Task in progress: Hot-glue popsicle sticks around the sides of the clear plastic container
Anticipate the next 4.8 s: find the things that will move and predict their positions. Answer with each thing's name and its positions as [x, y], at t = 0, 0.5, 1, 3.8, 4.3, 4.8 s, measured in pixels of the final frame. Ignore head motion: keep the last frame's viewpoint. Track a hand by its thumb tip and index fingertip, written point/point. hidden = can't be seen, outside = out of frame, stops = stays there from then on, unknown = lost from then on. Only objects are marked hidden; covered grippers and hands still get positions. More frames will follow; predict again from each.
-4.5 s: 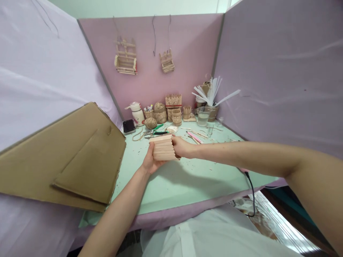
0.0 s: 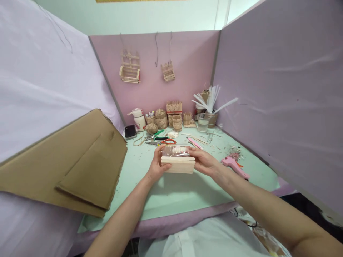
clear plastic container with popsicle sticks: [177, 159] [166, 151] [166, 150] [175, 158] stops
small crumpled tissue wad: [181, 151] [210, 153] hidden hidden hidden hidden
red and white tissue pack: [131, 138] [131, 138] [131, 138] [130, 125] [135, 138] [132, 135]
black smartphone: [130, 131] [130, 131] [130, 131] [125, 125] [129, 129] [129, 129]
left hand: [171, 165]/[165, 146] [153, 147]/[159, 142] [153, 143]/[165, 141] [121, 122]/[122, 122] [125, 125]/[126, 127] [141, 140]/[129, 135]
right hand: [184, 151]/[185, 147] [214, 147]/[214, 146] [230, 198]/[220, 187] [132, 122]/[131, 122] [139, 129]/[136, 130] [135, 134]/[137, 132]

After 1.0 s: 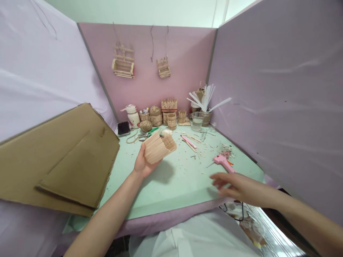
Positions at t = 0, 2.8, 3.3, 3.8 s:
clear plastic container with popsicle sticks: [159, 148] [168, 155] stops
red and white tissue pack: [124, 134] [122, 121] [128, 135] [124, 132]
black smartphone: [123, 128] [117, 121] [121, 126] [121, 126]
left hand: [145, 141]/[158, 139] [113, 118]/[114, 118] [118, 122]/[118, 124] [134, 137]/[121, 132]
right hand: [219, 194]/[210, 184] [125, 119]/[124, 119] [132, 126]/[129, 127] [128, 131]/[130, 129]

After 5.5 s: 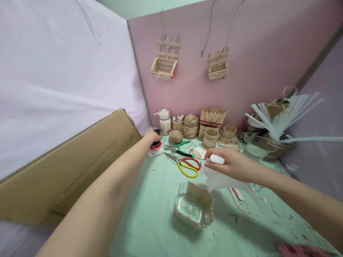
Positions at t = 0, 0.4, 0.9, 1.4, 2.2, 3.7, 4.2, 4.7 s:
white tissue sheet: [222, 176] [243, 192] [272, 129] [280, 131] [257, 148] [255, 140] [253, 138] [265, 131]
red and white tissue pack: [155, 149] hidden hidden hidden [152, 140] stops
black smartphone: [156, 136] [157, 139] [155, 127] [156, 128] [154, 132] stops
left hand: [162, 136]/[155, 132] [164, 145]/[153, 138] [162, 132]/[152, 126] [161, 130]/[154, 127] [194, 140]/[197, 141] [176, 163]/[178, 163] stops
right hand: [206, 161]/[207, 164] [222, 172]/[222, 175] [293, 124]/[284, 109] [278, 125]/[284, 119] [259, 150]/[253, 147] [251, 137]/[256, 141] [249, 134]/[252, 134] [258, 138]/[259, 125]

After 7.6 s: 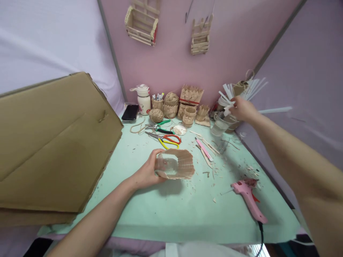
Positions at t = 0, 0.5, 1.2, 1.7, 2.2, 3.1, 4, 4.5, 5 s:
clear plastic container with popsicle sticks: [174, 164] [171, 165] [170, 174] [168, 173] [169, 175] [173, 176] [177, 174] [171, 167] [170, 167]
white tissue sheet: [229, 108] [174, 169] [164, 174] [165, 171] [166, 177] hidden hidden hidden hidden
left hand: [168, 178]/[165, 152] [168, 175]/[166, 153] [166, 176]/[168, 155] [166, 174]/[167, 153] [169, 175]/[167, 153] [166, 176]/[172, 156] [171, 182]/[172, 157] [162, 158]/[160, 145] [154, 148]/[171, 152]
right hand: [228, 109]/[228, 104] [178, 169]/[177, 169] [164, 174]/[165, 170] [165, 172]/[170, 168] [166, 179]/[168, 172] [158, 180]/[158, 169] [165, 178]/[167, 181] unknown

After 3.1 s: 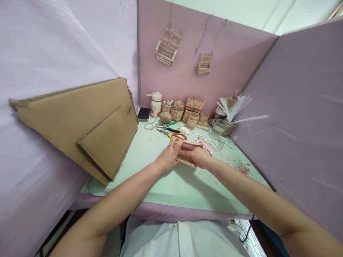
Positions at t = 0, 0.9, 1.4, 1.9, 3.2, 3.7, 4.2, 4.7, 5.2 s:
clear plastic container with popsicle sticks: [188, 153] [190, 154] [185, 149] [185, 146] [182, 146] [180, 145] [180, 144] [183, 148] [180, 145]
left hand: [179, 159]/[185, 141] [184, 162]/[185, 142] [179, 141]/[174, 135] [173, 133]/[186, 137] [172, 133]/[181, 132] [169, 131]/[179, 132] [165, 131]/[179, 131] [171, 134]/[183, 136] [168, 131]/[179, 134]
right hand: [178, 152]/[176, 148] [180, 157]/[181, 160] unknown

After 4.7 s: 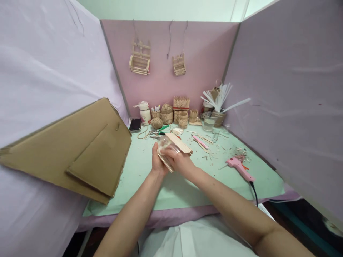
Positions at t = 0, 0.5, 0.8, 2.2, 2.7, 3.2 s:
right hand: [165, 154]/[159, 154] [178, 163]/[172, 163] [172, 160]/[167, 161] [166, 152]/[161, 146] [168, 159]/[164, 161] [170, 161]/[165, 163]

